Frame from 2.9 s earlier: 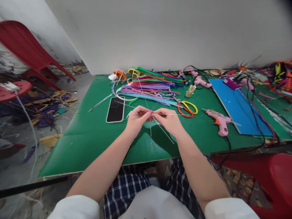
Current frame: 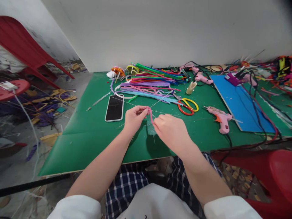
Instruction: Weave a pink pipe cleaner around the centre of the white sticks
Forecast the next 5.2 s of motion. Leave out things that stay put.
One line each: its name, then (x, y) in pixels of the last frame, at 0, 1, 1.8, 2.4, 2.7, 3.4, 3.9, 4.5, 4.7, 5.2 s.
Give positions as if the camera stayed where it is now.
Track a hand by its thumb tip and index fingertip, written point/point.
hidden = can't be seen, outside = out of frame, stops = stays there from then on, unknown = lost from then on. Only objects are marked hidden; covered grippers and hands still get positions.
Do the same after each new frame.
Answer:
star of thin white sticks: (150, 111) (158, 118) (155, 110) (134, 107) (135, 109) (134, 110) (135, 107) (133, 106) (134, 111) (131, 113)
pink pipe cleaner: (151, 116) (164, 110) (157, 107) (136, 97) (135, 107) (134, 110) (135, 106) (133, 106) (134, 111) (132, 113)
left hand: (149, 109)/(149, 108) (159, 117)/(159, 117) (156, 108)/(154, 107) (134, 106)/(134, 105) (135, 108)/(135, 108) (134, 108)/(133, 108) (136, 108)/(136, 106) (133, 115)/(134, 104) (131, 115)/(134, 109) (130, 120)/(133, 109)
right hand: (157, 123)/(157, 127) (167, 107)/(173, 108) (159, 107)/(159, 108) (139, 104)/(132, 100) (138, 107)/(134, 107) (135, 110)/(134, 109) (136, 108)/(137, 107) (138, 107)/(135, 107) (138, 112)/(135, 111) (133, 113)/(135, 115)

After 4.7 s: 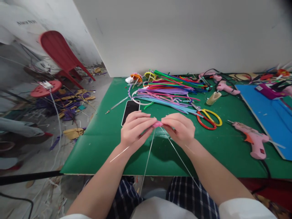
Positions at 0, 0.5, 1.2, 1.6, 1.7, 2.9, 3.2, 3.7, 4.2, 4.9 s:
star of thin white sticks: (158, 124) (153, 126) (152, 128) (152, 126) (152, 127) (151, 127) (149, 126) (153, 128) stops
pink pipe cleaner: (158, 124) (155, 126) (153, 127) (155, 126) (155, 126) (157, 126) (157, 126) (164, 132) (164, 130) (161, 120)
left hand: (154, 128)/(157, 122) (153, 133)/(156, 122) (155, 125)/(155, 125) (154, 124)/(153, 124) (154, 124)/(154, 124) (153, 124)/(153, 125) (153, 122)/(151, 122) (155, 126)/(155, 126) stops
right hand: (162, 125)/(159, 124) (157, 126)/(157, 128) (155, 127)/(156, 128) (157, 126)/(155, 127) (157, 127)/(156, 129) (164, 128)/(162, 124) (164, 126)/(166, 123) (160, 127)/(160, 124) (158, 131)/(156, 127) (158, 126)/(157, 125)

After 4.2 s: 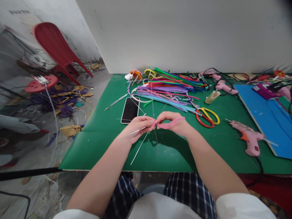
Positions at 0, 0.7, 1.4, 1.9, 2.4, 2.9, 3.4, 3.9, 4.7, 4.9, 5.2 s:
star of thin white sticks: (154, 125) (154, 125) (156, 128) (156, 127) (156, 126) (151, 121) (148, 120) (149, 119) (150, 124) (155, 125) (156, 127)
pink pipe cleaner: (164, 127) (161, 117) (163, 130) (163, 133) (162, 132) (160, 127) (158, 124) (153, 123) (149, 124) (152, 119) (154, 117)
left hand: (155, 122)/(155, 122) (156, 122)/(156, 122) (158, 125)/(158, 126) (157, 124)/(157, 124) (157, 123)/(157, 123) (153, 119)/(153, 118) (152, 117)/(149, 113) (152, 116)/(148, 113) (154, 122)/(151, 117) (157, 123)/(154, 118) (159, 123)/(156, 117)
right hand: (159, 127)/(156, 124) (158, 123)/(157, 122) (158, 127)/(159, 126) (158, 125)/(157, 125) (158, 124)/(156, 124) (172, 112)/(169, 111) (166, 123)/(164, 123) (158, 125)/(158, 126) (152, 123)/(152, 124) (151, 111)/(151, 112) (155, 106)/(157, 107)

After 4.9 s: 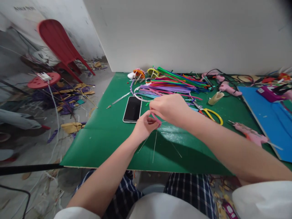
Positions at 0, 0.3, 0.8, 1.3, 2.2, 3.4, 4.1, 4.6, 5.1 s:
star of thin white sticks: (158, 125) (159, 126) (160, 129) (153, 118) (157, 119) (161, 120) (161, 121) (162, 122) (166, 126)
pink pipe cleaner: (156, 118) (158, 116) (163, 116) (160, 115) (161, 117) (170, 123) (171, 125) (174, 122) (178, 128)
left hand: (161, 123)/(158, 117) (162, 122)/(159, 116) (162, 126)/(162, 114) (153, 115)/(150, 105) (161, 117)/(156, 110) (164, 121)/(163, 118) (165, 119)/(161, 120) (166, 118)/(162, 119) (171, 124)/(168, 125)
right hand: (155, 110)/(155, 111) (160, 105)/(161, 106) (175, 110)/(180, 112) (168, 118)/(169, 121) (163, 119)/(158, 117) (165, 118)/(163, 117) (165, 119)/(163, 118) (171, 114)/(167, 113) (169, 119)/(168, 118)

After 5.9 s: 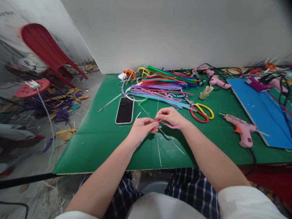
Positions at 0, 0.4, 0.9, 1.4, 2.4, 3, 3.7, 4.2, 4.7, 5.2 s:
star of thin white sticks: (156, 125) (153, 122) (149, 121) (146, 119) (150, 123) (156, 130) (157, 122) (154, 120) (152, 117) (151, 118)
pink pipe cleaner: (167, 125) (162, 123) (156, 117) (152, 114) (151, 124) (164, 124) (160, 117) (159, 115) (154, 115) (159, 123)
left hand: (161, 122)/(158, 124) (157, 120)/(156, 120) (152, 119)/(152, 119) (149, 116)/(148, 117) (152, 121)/(153, 121) (160, 127)/(161, 128) (158, 120)/(158, 119) (155, 117)/(154, 117) (155, 116)/(153, 116) (153, 115)/(152, 116)
right hand: (156, 117)/(157, 118) (158, 121)/(154, 119) (163, 117)/(160, 118) (159, 115)/(159, 116) (152, 121)/(151, 122) (170, 119)/(170, 121) (163, 118)/(164, 121) (163, 116)/(164, 119) (157, 116)/(153, 114) (154, 117)/(153, 116)

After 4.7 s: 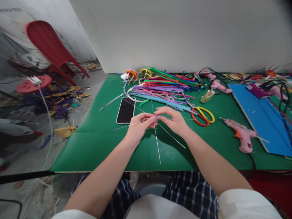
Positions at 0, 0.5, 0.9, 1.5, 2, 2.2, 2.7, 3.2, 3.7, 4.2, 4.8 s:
pink pipe cleaner: (156, 116) (160, 125) (160, 125) (160, 124) (160, 116) (160, 116) (159, 120) (161, 124) (161, 125) (158, 122) (157, 118)
left hand: (157, 117)/(155, 117) (155, 116)/(154, 117) (156, 115)/(154, 115) (157, 115)/(155, 115) (153, 123)/(154, 116) (153, 120)/(152, 117) (152, 121)/(153, 117) (157, 120)/(155, 119) (157, 121)/(154, 121) (155, 120)/(154, 120) (153, 119)/(151, 119)
right hand: (159, 118)/(155, 115) (156, 119)/(155, 117) (155, 119)/(154, 116) (156, 118)/(155, 117) (160, 114)/(160, 113) (160, 113)/(160, 113) (158, 118)/(159, 116) (157, 121)/(156, 119) (156, 122)/(155, 121) (160, 121)/(156, 120) (166, 117)/(164, 119)

